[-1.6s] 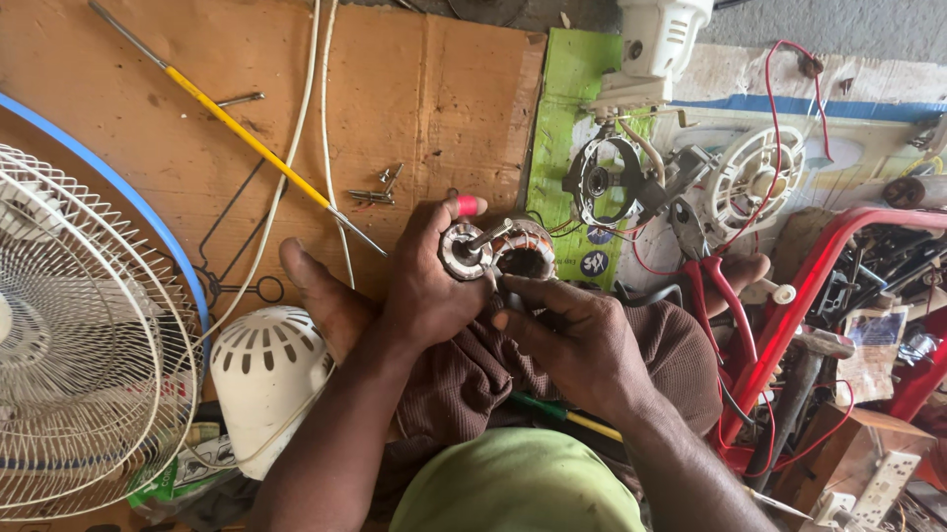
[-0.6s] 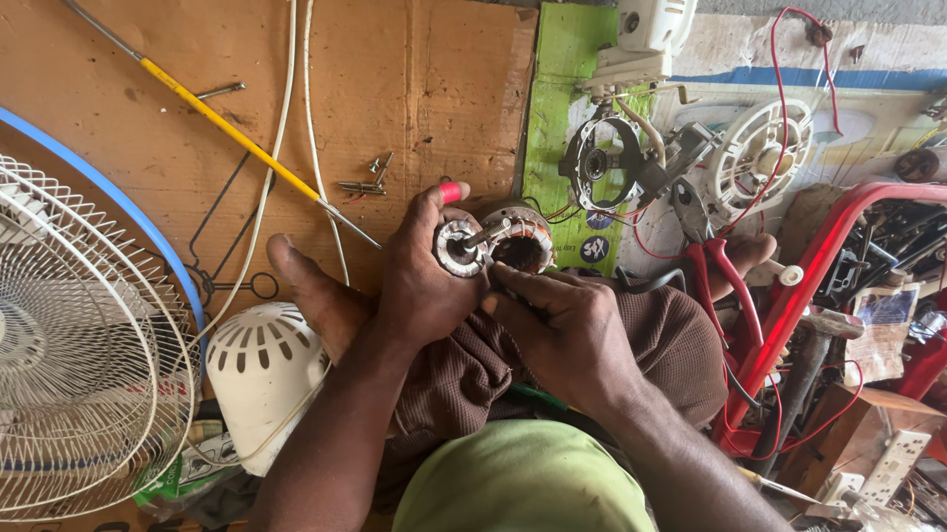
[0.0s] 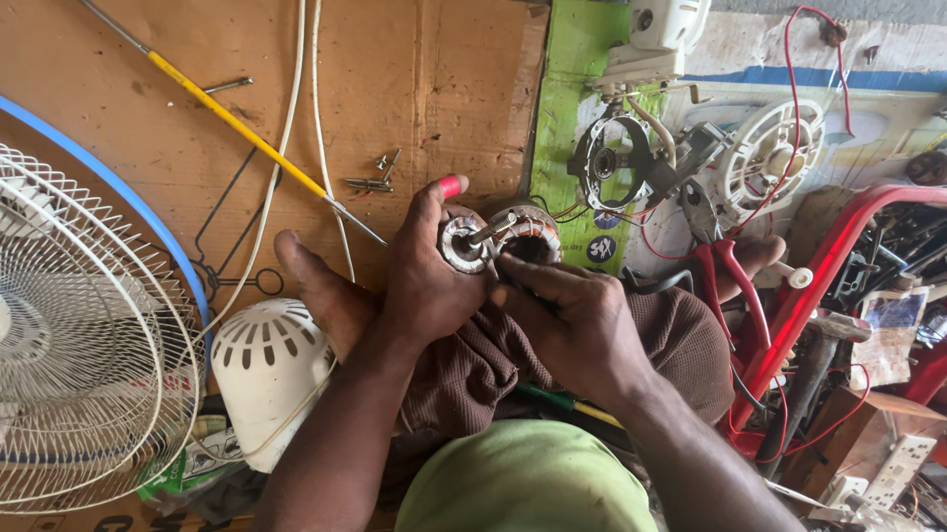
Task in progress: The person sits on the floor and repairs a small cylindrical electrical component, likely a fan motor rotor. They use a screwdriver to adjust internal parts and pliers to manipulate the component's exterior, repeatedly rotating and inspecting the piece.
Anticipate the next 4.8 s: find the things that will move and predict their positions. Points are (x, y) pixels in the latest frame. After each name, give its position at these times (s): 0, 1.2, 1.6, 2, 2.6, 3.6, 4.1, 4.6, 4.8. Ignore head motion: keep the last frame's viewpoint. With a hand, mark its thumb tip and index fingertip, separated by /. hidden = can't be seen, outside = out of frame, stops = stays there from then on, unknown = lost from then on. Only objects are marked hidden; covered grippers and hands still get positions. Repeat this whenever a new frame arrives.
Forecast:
metal motor rotor with shaft: (466, 242) (443, 219) (460, 205) (457, 192) (459, 175) (498, 155) (498, 164) (463, 146) (455, 149)
flat metal blade: (493, 265) (473, 237) (488, 249) (500, 259) hidden (611, 154) (581, 156) (690, 152) (634, 168)
left hand: (496, 258)/(462, 182) (484, 238)/(447, 173) (488, 232)/(438, 159) (492, 212)/(433, 158) (467, 190)/(416, 162) (513, 170)/(459, 137) (519, 186)/(464, 138) (477, 153)/(420, 131) (471, 153)/(416, 134)
right hand: (502, 299)/(502, 262) (495, 255)/(487, 226) (534, 267)/(531, 236) (495, 281)/(497, 241) (478, 219)/(485, 189) (652, 156)/(667, 123) (626, 171)/(632, 162) (668, 226)/(674, 185) (611, 232)/(606, 211)

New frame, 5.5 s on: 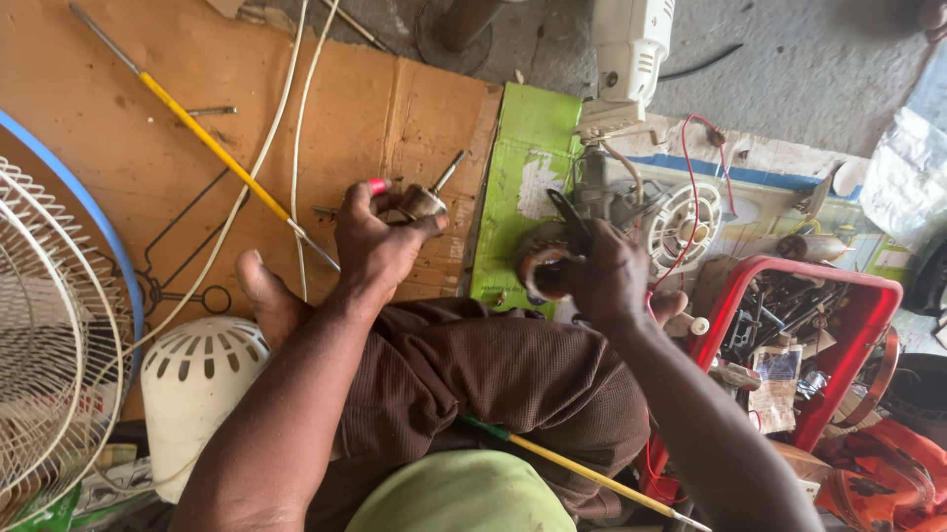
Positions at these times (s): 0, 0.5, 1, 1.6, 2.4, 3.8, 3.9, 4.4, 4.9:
metal motor rotor with shaft: (423, 205) (435, 248) (434, 254) (437, 254) (438, 259) (445, 248) (447, 249) (445, 252) (447, 257)
copper-wound motor stator: (549, 265) (600, 262) (592, 271) stops
flat metal blade: (568, 216) (558, 216) (461, 264) (456, 276) (459, 263) hidden hidden (465, 266) (460, 258)
left hand: (446, 214)/(391, 179) (452, 260)/(410, 219) (452, 263)/(407, 223) (442, 261)/(410, 227) (450, 271)/(406, 221) (470, 254)/(405, 209) (467, 251)/(407, 213) (457, 263)/(420, 228) (455, 267)/(426, 237)
right hand: (560, 253)/(571, 237) (558, 258)/(546, 240) (482, 287)/(483, 260) (463, 298)/(473, 282) (462, 293)/(464, 267) (492, 248)/(494, 233) (474, 265)/(478, 244) (457, 279)/(466, 257) (460, 282)/(467, 261)

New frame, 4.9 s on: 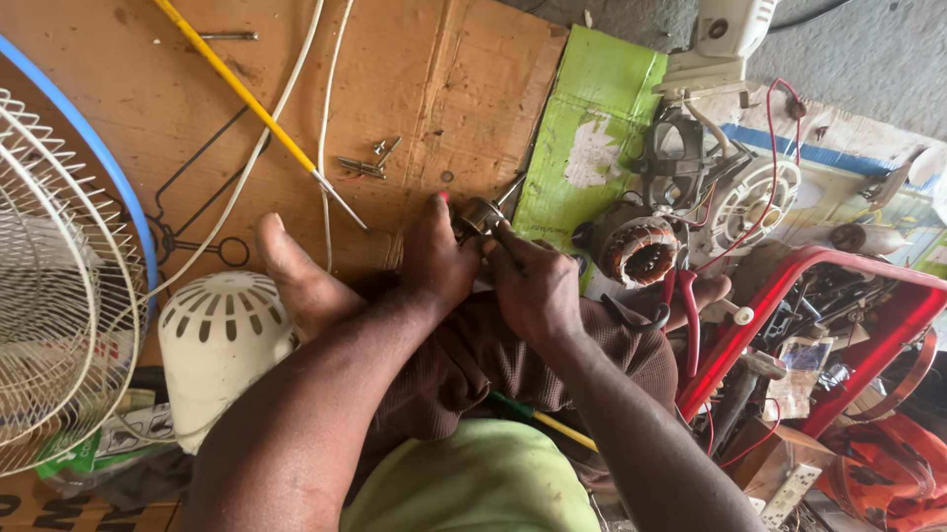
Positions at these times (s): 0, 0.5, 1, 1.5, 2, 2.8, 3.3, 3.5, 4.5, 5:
flat metal blade: (493, 220) (492, 217) (499, 224) (487, 225) (496, 241) (500, 232) (503, 226) (497, 233) stops
left hand: (485, 229)/(456, 194) (480, 215)/(451, 184) (501, 225)/(442, 161) (492, 233)/(449, 187) (479, 250)/(443, 189) (482, 217)/(444, 175) (497, 220)/(452, 167) (490, 229)/(455, 172) (500, 215)/(459, 176) (497, 227)/(450, 174)
right hand: (491, 246)/(499, 224) (485, 213)/(491, 194) (501, 247)/(505, 223) (496, 247)/(498, 221) (508, 265)/(506, 237) (482, 225)/(487, 207) (499, 244)/(507, 213) (487, 244)/(497, 219) (521, 197)/(528, 191) (493, 241)/(500, 215)

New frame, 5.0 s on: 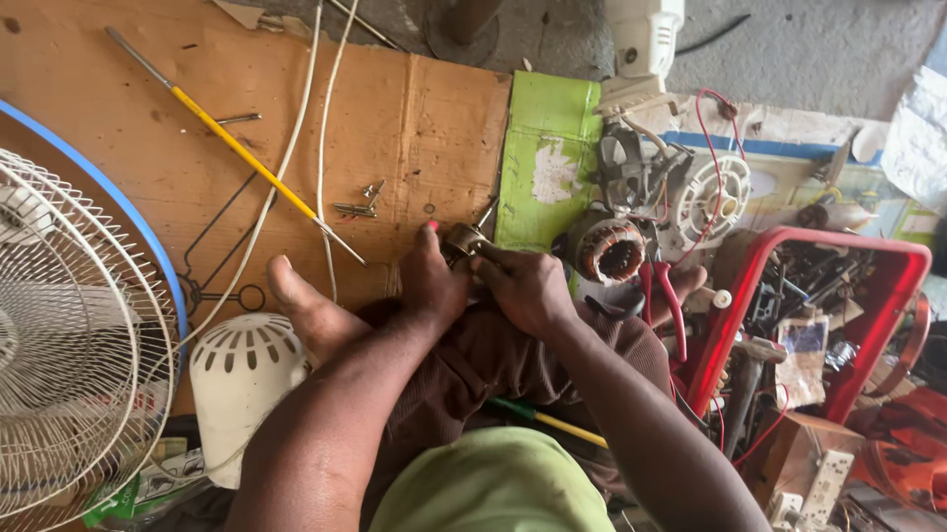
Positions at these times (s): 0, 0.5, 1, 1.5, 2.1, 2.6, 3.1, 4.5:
metal motor rotor with shaft: (465, 241) (464, 248) (472, 251) (467, 256) (473, 260) (474, 261) (472, 259) (469, 253)
flat metal blade: (476, 251) (473, 257) (477, 258) (481, 258) (482, 270) (487, 266) hidden (482, 255)
left hand: (481, 249)/(434, 209) (472, 255)/(437, 214) (491, 257)/(440, 221) (478, 276)/(439, 233) (486, 282)/(441, 233) (490, 275)/(443, 237) (485, 270)/(446, 234) (480, 265)/(446, 228)
right hand: (478, 259)/(482, 237) (471, 259)/(472, 240) (486, 231)/(490, 213) (480, 277)/(484, 253) (494, 286)/(499, 261) (490, 270)/(493, 250) (492, 265)/(492, 246) (485, 277)/(487, 254)

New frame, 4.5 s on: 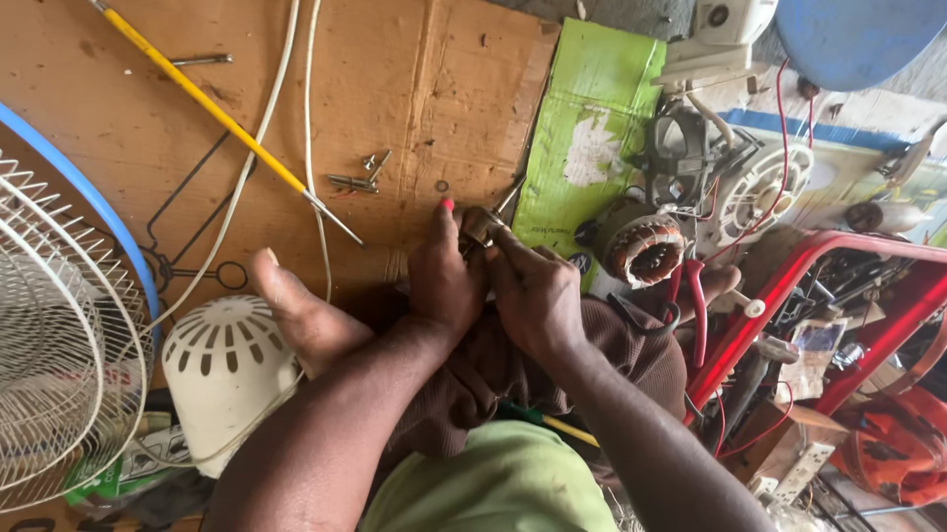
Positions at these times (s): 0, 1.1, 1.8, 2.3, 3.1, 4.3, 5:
metal motor rotor with shaft: (478, 225) (476, 214) (477, 206) (481, 219) (477, 218) (463, 225) (493, 252)
flat metal blade: (493, 232) hidden hidden hidden (504, 239) (547, 210) (547, 210)
red-handled pliers: (688, 266) (688, 266) (688, 266) (688, 266) (688, 266) (688, 266) (657, 251)
left hand: (489, 239)/(454, 194) (488, 218)/(451, 175) (463, 191)/(454, 174) (511, 211)/(462, 169) (492, 237)/(448, 187) (481, 252)/(438, 187) (496, 284)/(469, 201)
right hand: (495, 258)/(499, 230) (479, 229)/(485, 207) (467, 212)/(472, 186) (513, 158)/(513, 148) (505, 238)/(500, 218) (571, 252)/(582, 221) (663, 285)/(683, 269)

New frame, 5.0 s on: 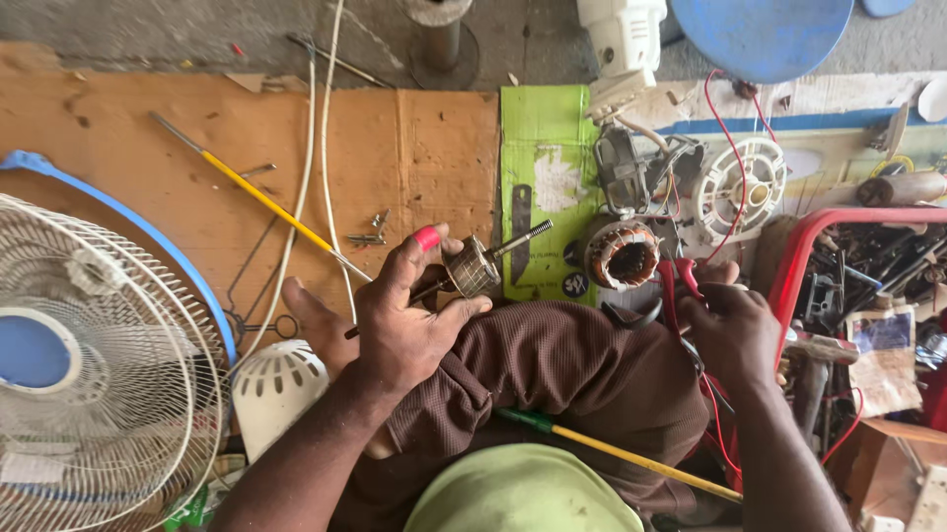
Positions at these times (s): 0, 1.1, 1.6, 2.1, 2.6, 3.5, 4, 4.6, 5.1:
metal motor rotor with shaft: (472, 269) (446, 272) (449, 290) (461, 298) (470, 296) (492, 335) (493, 311) (374, 346) (397, 96)
red-handled pliers: (676, 270) (806, 265) (721, 276) (587, 387) (860, 348) (663, 417) (690, 406) (511, 343) (628, 227)
left hand: (484, 299)/(441, 228) (390, 287)/(421, 218) (387, 287)/(433, 225) (415, 300)/(438, 229) (418, 300)/(443, 236) (433, 297)/(488, 261) (451, 279)/(482, 249) (401, 370)/(340, 307) (435, 125)/(351, 43)
right hand: (686, 300)/(706, 282) (786, 321)/(777, 301) (694, 396)/(752, 280) (629, 469)/(708, 353) (655, 466)/(732, 374) (655, 510)/(672, 458) (696, 492)/(813, 415) (534, 431)/(524, 338) (662, 306)/(652, 226)

